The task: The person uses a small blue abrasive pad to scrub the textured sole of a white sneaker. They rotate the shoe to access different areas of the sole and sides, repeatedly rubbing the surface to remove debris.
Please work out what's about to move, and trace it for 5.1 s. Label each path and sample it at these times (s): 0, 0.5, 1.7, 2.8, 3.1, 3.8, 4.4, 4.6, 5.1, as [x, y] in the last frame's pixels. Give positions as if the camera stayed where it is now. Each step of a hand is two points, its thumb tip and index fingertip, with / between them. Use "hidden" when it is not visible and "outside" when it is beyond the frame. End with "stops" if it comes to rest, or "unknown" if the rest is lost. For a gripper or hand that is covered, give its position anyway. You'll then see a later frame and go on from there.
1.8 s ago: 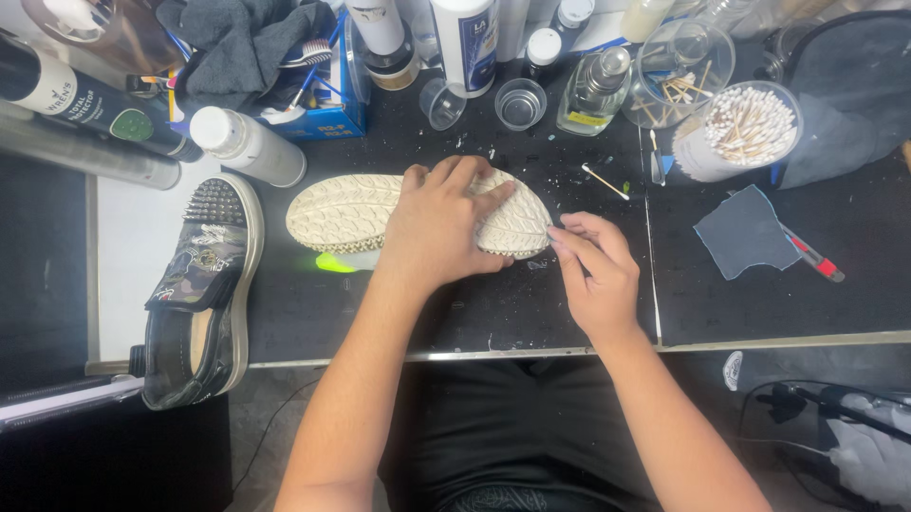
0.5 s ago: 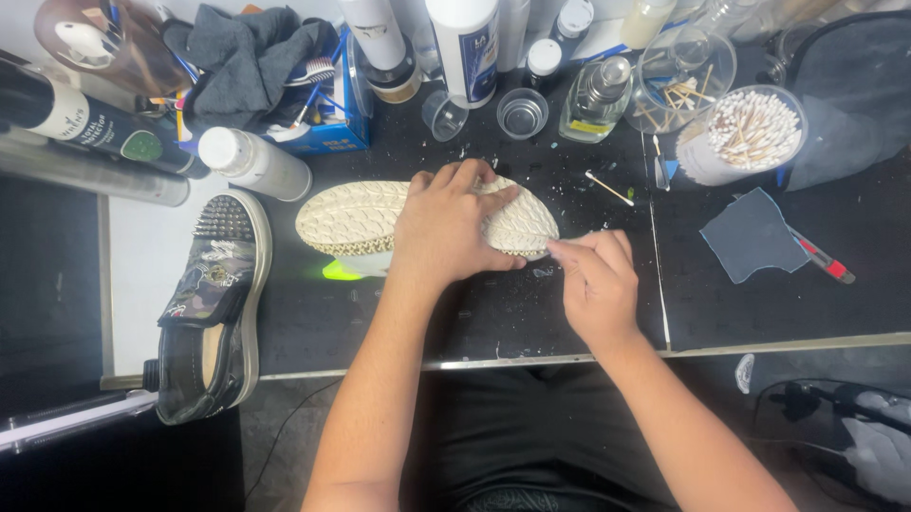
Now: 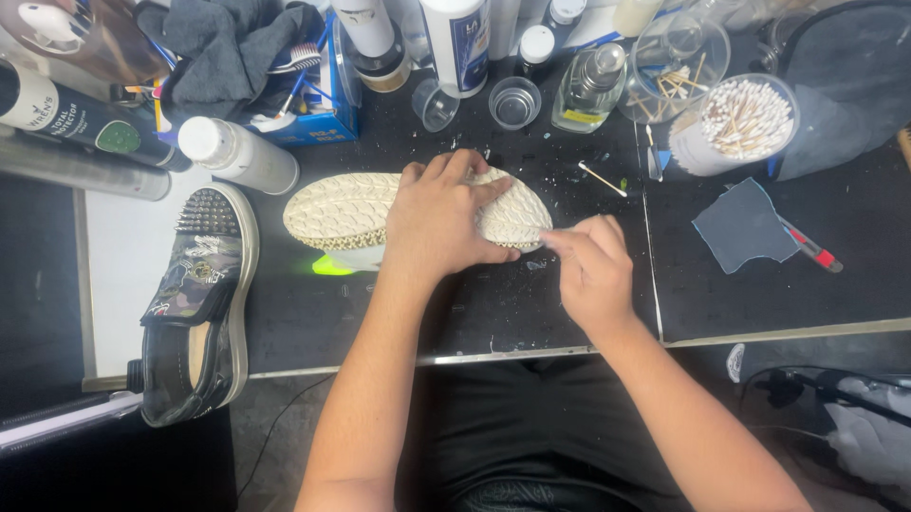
white sneaker with cream sole: [414, 213] [413, 211] [415, 216] [408, 212] [409, 196] [409, 196] [409, 196] [415, 206] [423, 237]
small worn blue abrasive pad: [544, 238] [549, 232] [559, 227] [572, 236] [572, 260] [583, 260] [625, 219] [613, 225] [560, 239]
left hand: [510, 264]/[506, 185] [509, 262]/[505, 183] [510, 265]/[507, 186] [529, 259]/[530, 217] [549, 274]/[548, 263] [565, 276]/[563, 262] [482, 224]/[456, 169] [488, 245]/[475, 211] [506, 277]/[494, 199]
right hand: [555, 243]/[544, 236] [557, 237]/[549, 231] [567, 231]/[565, 224] [583, 240]/[583, 232] [577, 264]/[576, 247] [582, 271]/[581, 258] [635, 220]/[628, 220] [625, 225]/[624, 224] [566, 241]/[560, 241]

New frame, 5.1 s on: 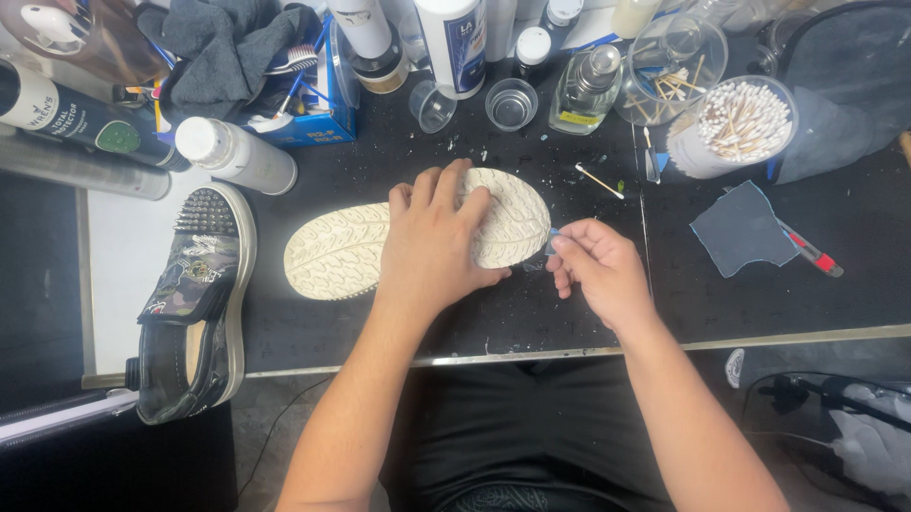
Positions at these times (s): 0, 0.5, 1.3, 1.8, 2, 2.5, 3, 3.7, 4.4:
small worn blue abrasive pad: [554, 239] [547, 244] [548, 229] [549, 222] [545, 230] [542, 242] [545, 242] [550, 219] [542, 239]
right hand: [560, 240]/[554, 240] [549, 240]/[544, 263] [548, 232]/[544, 255] [549, 226]/[546, 250] [545, 231]/[543, 252] [540, 232]/[540, 256] [544, 229]/[542, 255] [549, 227]/[550, 253] [544, 230]/[543, 251]

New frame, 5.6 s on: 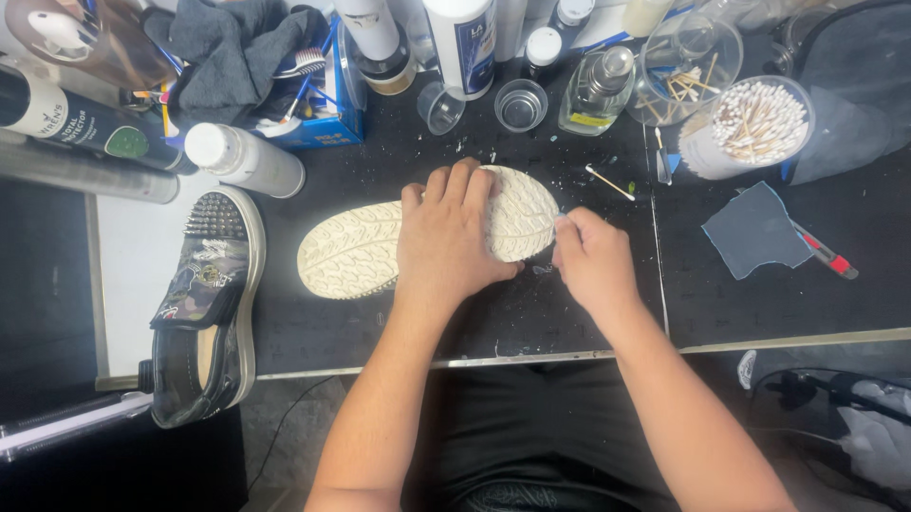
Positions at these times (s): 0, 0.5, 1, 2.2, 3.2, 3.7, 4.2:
small worn blue abrasive pad: [559, 220] [545, 241] [558, 234] [562, 218] hidden hidden hidden
right hand: [556, 227]/[558, 255] [548, 238]/[548, 242] [555, 229]/[560, 239] [563, 222]/[562, 245] [751, 82]/[764, 71] [655, 158]/[669, 153] [781, 198]/[812, 176]

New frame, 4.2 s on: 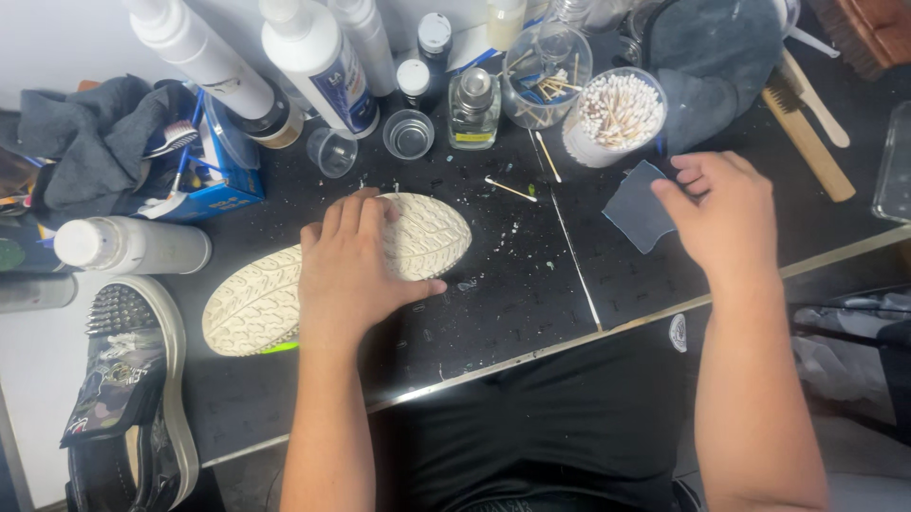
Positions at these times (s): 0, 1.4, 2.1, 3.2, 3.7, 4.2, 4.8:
white sneaker with cream sole: [336, 274] [317, 241] stops
gray-blue sandpaper sheet: [648, 205] [548, 305] [532, 264] [527, 236] [655, 175] [643, 196] [643, 196]
square piece of gray-blue sandpaper: hidden hidden hidden [501, 285] [486, 270] [484, 284] [479, 266]
left hand: [435, 292]/[388, 216] [530, 287]/[525, 265] [514, 283]/[502, 264] [517, 283]/[515, 274] [519, 270]/[503, 266] [511, 307]/[491, 282] [476, 290]/[463, 255]
right hand: [658, 184]/[676, 160] [552, 268]/[543, 268] [540, 269]/[530, 244] [532, 254]/[523, 248] [647, 205]/[719, 175] [510, 283]/[503, 271] [495, 279]/[492, 250]

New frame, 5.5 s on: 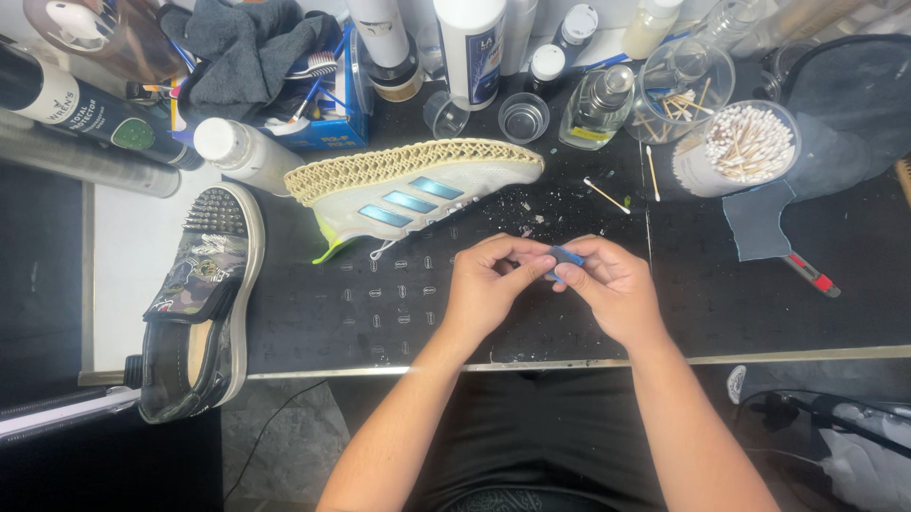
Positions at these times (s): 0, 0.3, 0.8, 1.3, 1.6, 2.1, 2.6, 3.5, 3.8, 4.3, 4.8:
white sneaker with cream sole: [408, 189] [408, 189] [428, 211] [436, 254] [438, 252] [425, 232] stops
square piece of gray-blue sandpaper: [564, 262] [574, 259] [602, 244] [577, 238] [578, 230] [575, 227] [567, 232] [556, 204] [563, 242] [571, 204] [572, 209]
left hand: [548, 264]/[547, 248] [526, 237]/[501, 204] [486, 235]/[489, 207] [516, 292]/[494, 179] [520, 288]/[478, 163] [498, 281]/[483, 150] stops
right hand: [565, 266]/[561, 255] [582, 256]/[576, 248] [604, 241]/[599, 231] [576, 235]/[574, 220] [573, 222]/[569, 211] [571, 219]/[572, 215] [560, 220]/[566, 225] [553, 206]/[551, 187] [575, 244]/[569, 232] [562, 209]/[565, 210] [560, 208]/[562, 208]

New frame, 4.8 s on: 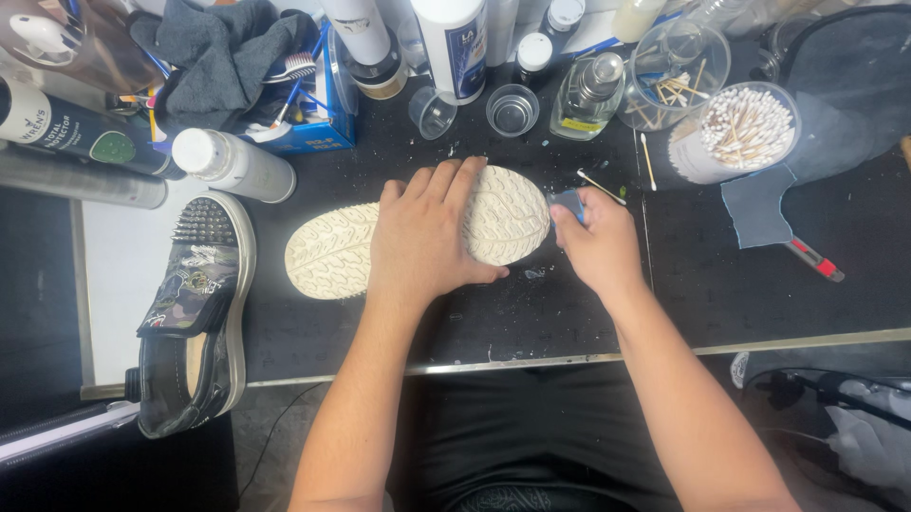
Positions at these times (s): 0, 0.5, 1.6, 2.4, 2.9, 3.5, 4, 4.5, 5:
square piece of gray-blue sandpaper: [567, 206] [558, 203] [556, 202] [562, 238] [568, 231] [559, 223] [549, 227] [548, 229] [554, 236]
right hand: [554, 205]/[556, 205] [548, 204]/[557, 197] [546, 200]/[556, 198] [552, 239]/[559, 241] [554, 229]/[560, 238] [548, 225]/[560, 222] [540, 226]/[546, 221] [538, 226]/[546, 222] [543, 231]/[553, 239]

